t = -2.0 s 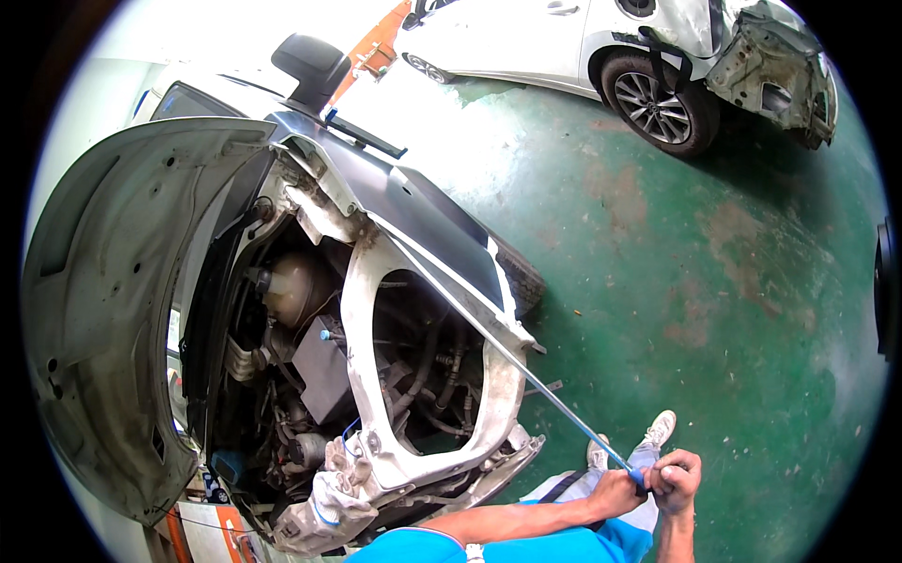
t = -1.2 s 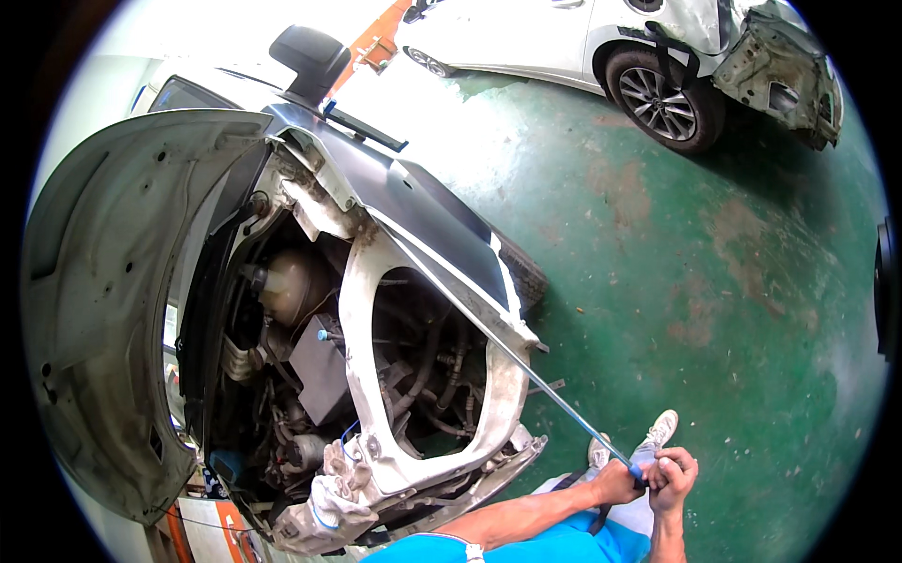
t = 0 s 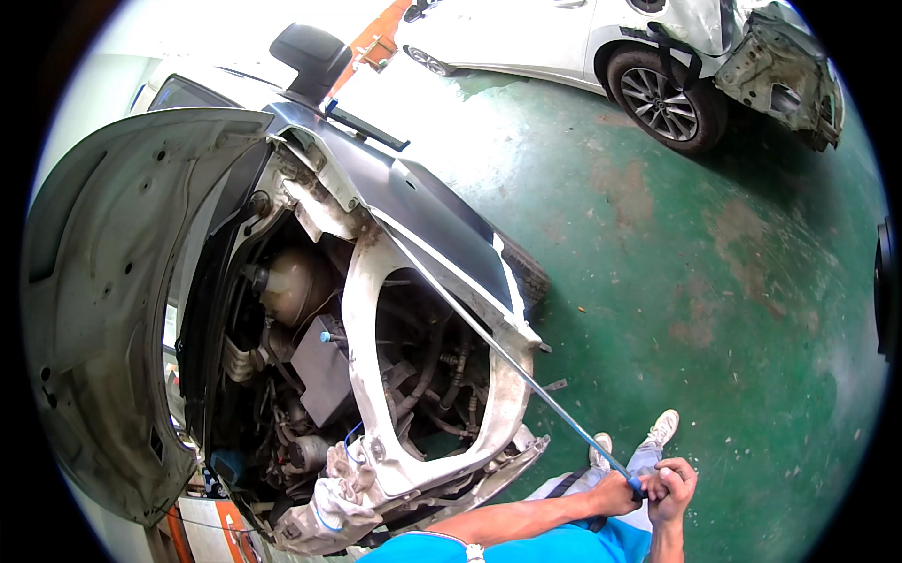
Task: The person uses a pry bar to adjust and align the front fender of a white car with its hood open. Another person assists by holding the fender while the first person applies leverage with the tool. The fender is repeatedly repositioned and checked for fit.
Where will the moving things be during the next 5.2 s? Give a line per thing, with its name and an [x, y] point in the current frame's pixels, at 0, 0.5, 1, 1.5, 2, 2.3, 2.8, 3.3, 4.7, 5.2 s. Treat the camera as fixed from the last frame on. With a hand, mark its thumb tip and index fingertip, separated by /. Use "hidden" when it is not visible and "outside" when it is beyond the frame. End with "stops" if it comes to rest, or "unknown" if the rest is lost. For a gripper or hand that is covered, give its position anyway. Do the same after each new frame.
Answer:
long metal pry bar with blue handle: [503, 353] [501, 357] [502, 360] [501, 362] [497, 370] [494, 373] [488, 381] [488, 370] [502, 359] [499, 358]
left hand: [637, 498]/[644, 490] [636, 501]/[645, 488] [642, 509]/[642, 500] [634, 509]/[641, 498] [480, 325]/[489, 320] [476, 326]/[485, 326] [485, 356]/[504, 346] [623, 533]/[624, 522] [637, 498]/[638, 488] [641, 501]/[640, 491]
right hand: [668, 470]/[660, 469] [669, 472]/[660, 471] [669, 479]/[662, 477] [667, 479]/[660, 477] [654, 493]/[647, 490] [649, 502]/[641, 499] [638, 514]/[627, 511] [650, 503]/[638, 501] [660, 476]/[651, 474] [662, 475]/[654, 473]

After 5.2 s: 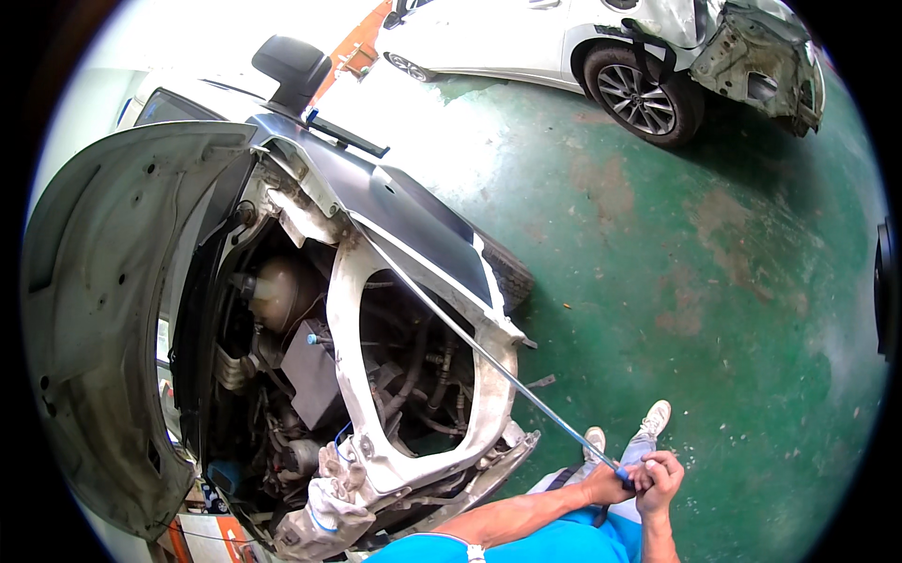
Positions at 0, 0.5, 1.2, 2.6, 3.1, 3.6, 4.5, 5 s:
right hand: [653, 462]/[645, 461] [657, 456]/[651, 453] [663, 446]/[655, 443] [655, 454]/[649, 453] [655, 450]/[648, 449] [657, 462]/[649, 460] [666, 452]/[659, 451] [659, 453]/[652, 453]

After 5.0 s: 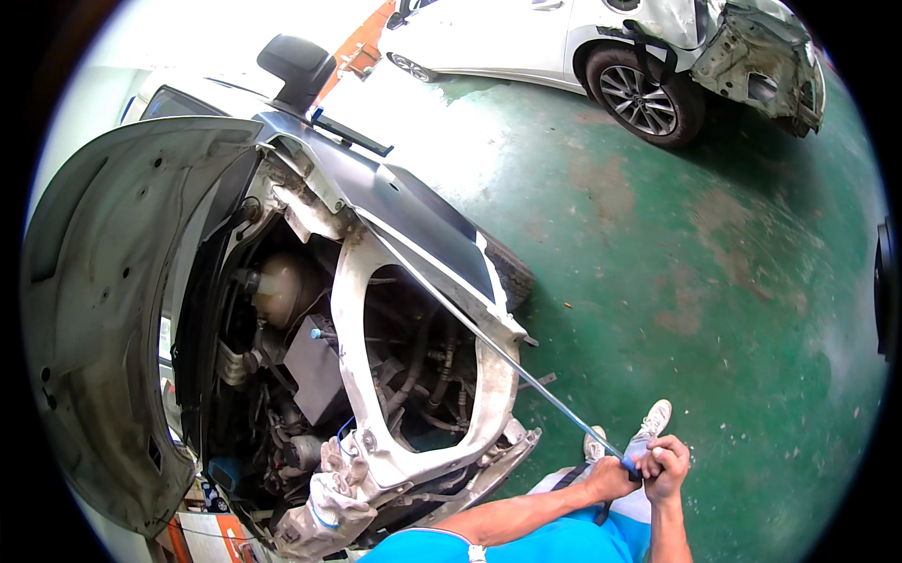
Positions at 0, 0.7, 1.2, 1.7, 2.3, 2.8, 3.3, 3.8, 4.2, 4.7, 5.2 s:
long metal pry bar with blue handle: [492, 345] [495, 346] [496, 344] [497, 343] [495, 349] [494, 350] [494, 349] [493, 352] [494, 353] [499, 371] [491, 366]
left hand: [639, 476]/[635, 469] [642, 473]/[640, 466] [644, 471]/[642, 464] [649, 474]/[646, 462] [644, 483]/[641, 474] [644, 491]/[641, 480] [644, 488]/[642, 477] [644, 489]/[641, 480] [636, 488]/[630, 480] [540, 420]/[535, 403] [391, 197]/[363, 174]
right hand: [660, 449]/[652, 449] [662, 448]/[654, 448] [665, 444]/[657, 443] [668, 441]/[660, 440] [665, 456]/[657, 455] [665, 459]/[658, 457] [665, 458]/[659, 456] [665, 458]/[658, 456] [659, 465]/[654, 443] [639, 485]/[630, 471] [657, 473]/[651, 461]

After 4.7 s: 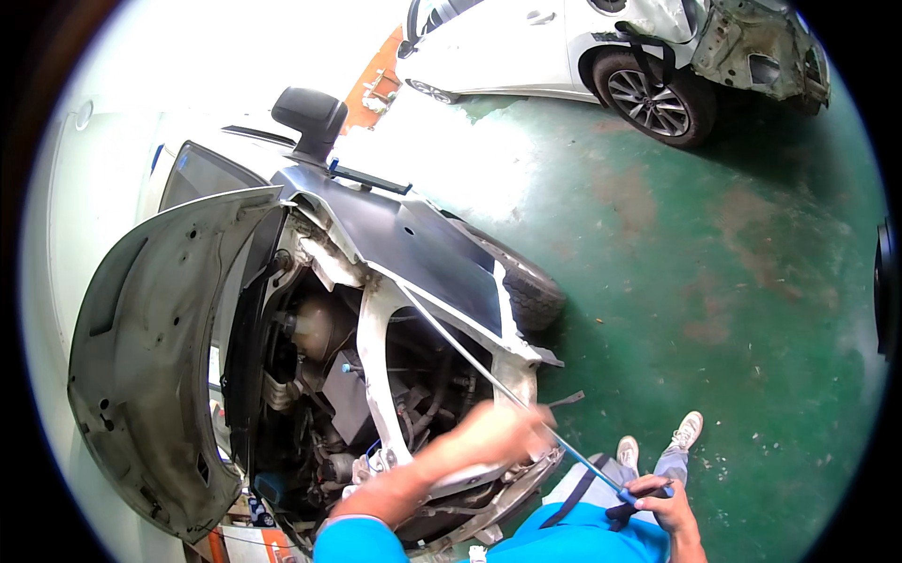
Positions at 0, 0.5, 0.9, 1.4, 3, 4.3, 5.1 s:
long metal pry bar with blue handle: [510, 396] [505, 391] [495, 406] [501, 389] [512, 395] [525, 397] [522, 397]
left hand: [540, 442]/[539, 426] [410, 236]/[384, 216] [392, 216]/[367, 200] [432, 262]/[408, 235] [384, 216]/[357, 198] [394, 216]/[370, 199] [346, 190]/[319, 176]
right hand: [639, 507]/[633, 492] [656, 496]/[653, 483] [659, 496]/[657, 488] [664, 482]/[663, 473] [686, 482]/[686, 472] [694, 486]/[696, 477] [698, 484]/[700, 475]

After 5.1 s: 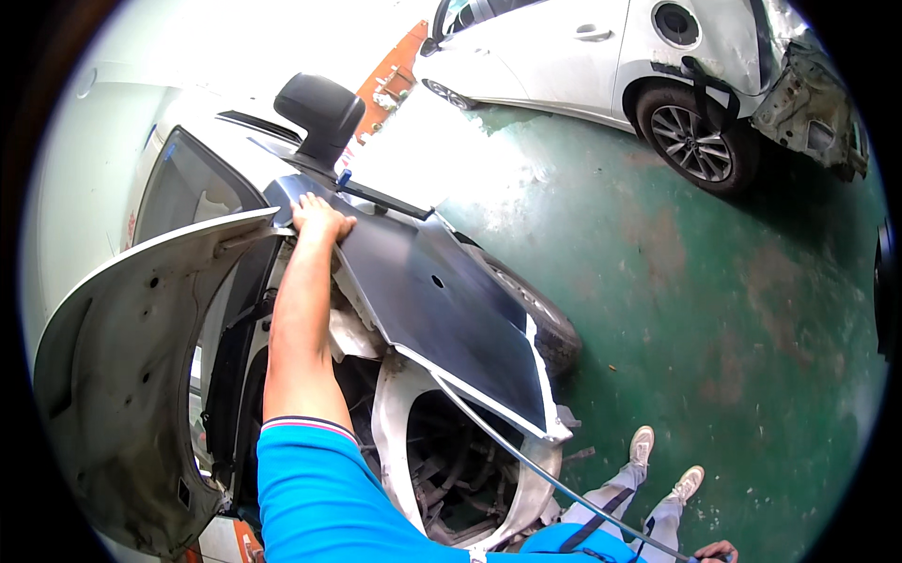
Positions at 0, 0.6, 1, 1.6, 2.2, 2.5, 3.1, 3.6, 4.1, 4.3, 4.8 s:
long metal pry bar with blue handle: [543, 473] [556, 454] [572, 459] [583, 459] [583, 452] [575, 459] [579, 452] [574, 474] stops
left hand: [354, 220]/[320, 196] [400, 258]/[363, 226] [429, 293]/[386, 256] [389, 245]/[352, 217] [422, 283]/[378, 248] [365, 241]/[328, 214] [421, 297]/[380, 263] [382, 237]/[351, 213] [455, 309]/[423, 272] [471, 336]/[437, 294] [424, 285]/[391, 252]
right hand: [706, 562]/[709, 554] [711, 550]/[713, 542] [713, 548]/[716, 541] [734, 540]/[737, 531] [735, 532]/[737, 523] [737, 533]/[740, 524] [736, 527]/[740, 518] [739, 535]/[742, 526] [730, 536]/[734, 528] stops

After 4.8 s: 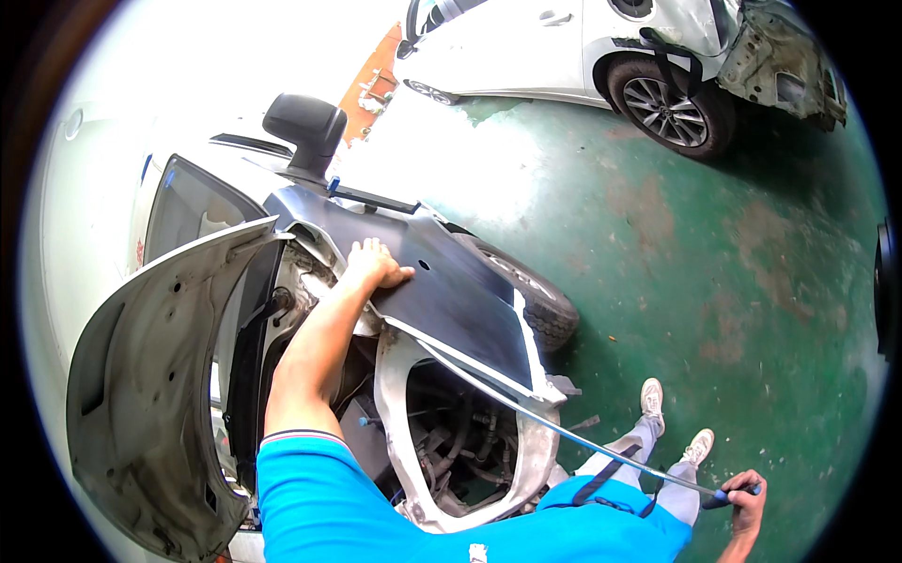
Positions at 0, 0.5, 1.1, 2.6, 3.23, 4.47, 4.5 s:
long metal pry bar with blue handle: [568, 435] [562, 434] [565, 424] [555, 412] [549, 406] [548, 398] [549, 398]
left hand: [413, 271]/[381, 246] [439, 303]/[407, 272] [428, 290]/[392, 261] [600, 498]/[593, 479] [667, 517]/[675, 501] [673, 500]/[687, 479] [674, 501]/[688, 479]
right hand: [734, 496]/[738, 486] [730, 495]/[734, 486] [736, 493]/[737, 484] [686, 510]/[681, 492] [675, 517]/[673, 508] [671, 504]/[669, 496] [672, 504]/[670, 496]

